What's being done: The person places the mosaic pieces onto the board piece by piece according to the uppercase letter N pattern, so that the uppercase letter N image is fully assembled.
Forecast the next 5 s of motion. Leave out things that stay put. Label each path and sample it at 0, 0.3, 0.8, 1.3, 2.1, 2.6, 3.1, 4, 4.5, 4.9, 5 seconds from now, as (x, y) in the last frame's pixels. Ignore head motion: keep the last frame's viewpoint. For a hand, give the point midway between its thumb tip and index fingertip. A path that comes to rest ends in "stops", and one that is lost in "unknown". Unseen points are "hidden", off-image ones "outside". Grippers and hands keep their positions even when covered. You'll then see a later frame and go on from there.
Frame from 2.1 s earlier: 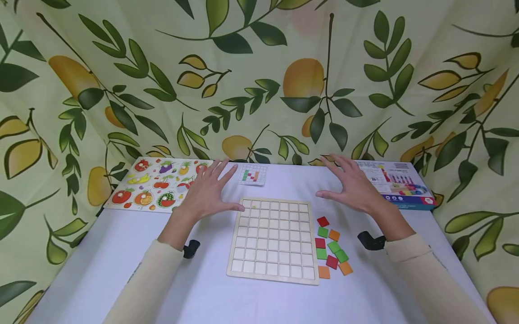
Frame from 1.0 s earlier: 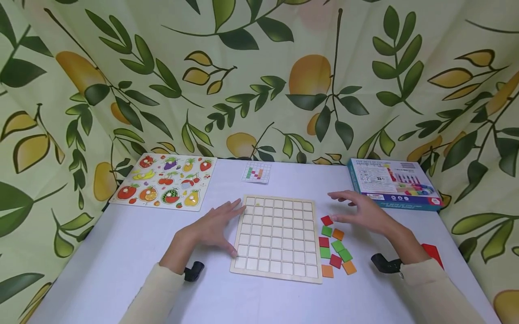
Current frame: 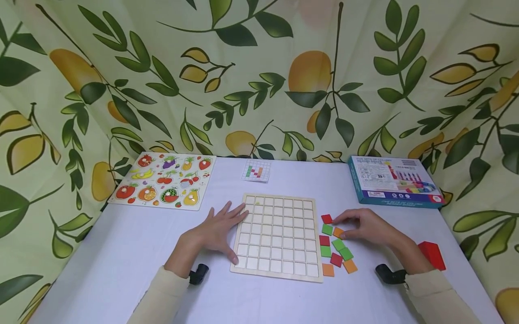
orange square tile: (338, 232) (338, 232) (340, 233) (340, 231) (320, 216) (300, 217) (290, 221) stops
right hand: (338, 232) (339, 234) (340, 235) (339, 234) (322, 218) (302, 220) (291, 224) stops

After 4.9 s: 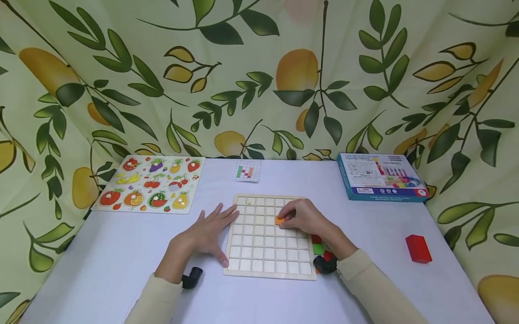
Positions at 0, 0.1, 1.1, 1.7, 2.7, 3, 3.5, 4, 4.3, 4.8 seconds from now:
orange square tile: (341, 262) (341, 262) (341, 262) (341, 262) (341, 262) (341, 262) (341, 262) (342, 263) (342, 258) (333, 240)
right hand: (282, 225) (281, 225) (282, 225) (303, 214) (340, 250) (348, 263) (345, 268) (344, 269) (346, 263) (338, 248)

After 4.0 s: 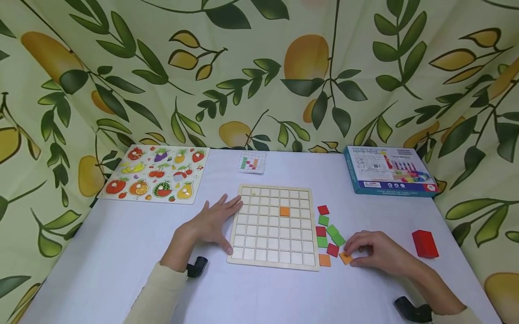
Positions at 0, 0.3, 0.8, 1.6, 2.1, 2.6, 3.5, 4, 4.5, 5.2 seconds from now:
orange square tile: (346, 257) (347, 252) (339, 235) (316, 226) (297, 222) (287, 221) stops
right hand: (349, 263) (351, 258) (343, 243) (319, 233) (298, 228) (288, 225) (286, 228) (286, 229) (286, 229) (298, 223)

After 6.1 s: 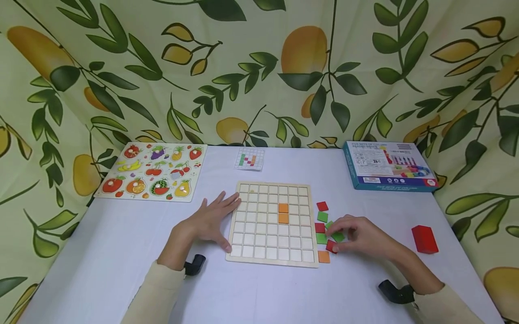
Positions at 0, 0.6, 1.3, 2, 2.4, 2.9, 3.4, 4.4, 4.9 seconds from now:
orange square tile: (324, 257) (324, 257) (324, 258) (328, 248) (323, 223) (311, 216) (296, 224) (285, 229) (283, 230)
right hand: (332, 244) (326, 257) (324, 263) (329, 254) (325, 231) (312, 221) (297, 228) (286, 235) (285, 238)

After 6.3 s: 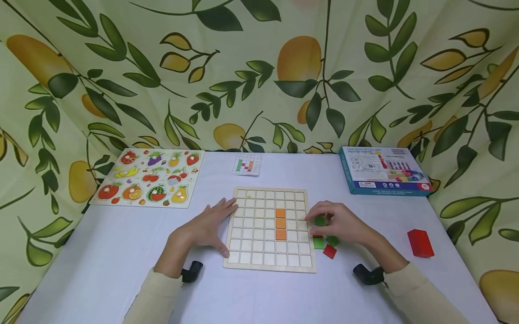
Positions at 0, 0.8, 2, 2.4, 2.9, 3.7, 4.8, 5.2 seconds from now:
red square tile: (319, 211) (319, 211) (319, 212) (318, 213) (321, 213) (315, 213) (285, 243) (282, 248)
right hand: (310, 228) (320, 213) (320, 217) (320, 217) (321, 218) (316, 217) (288, 249) (284, 256)

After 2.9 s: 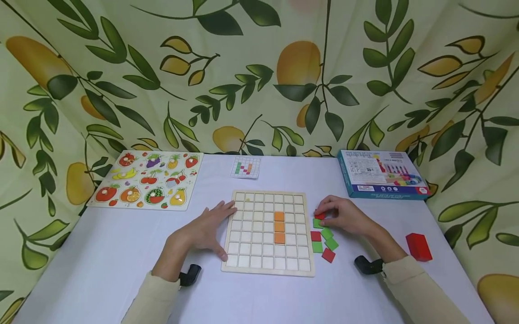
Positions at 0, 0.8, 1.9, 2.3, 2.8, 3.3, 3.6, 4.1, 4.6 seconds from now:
red square tile: (319, 216) (314, 216) (284, 246) (281, 251) stops
right hand: (320, 221) (315, 220) (286, 252) (283, 259) stops

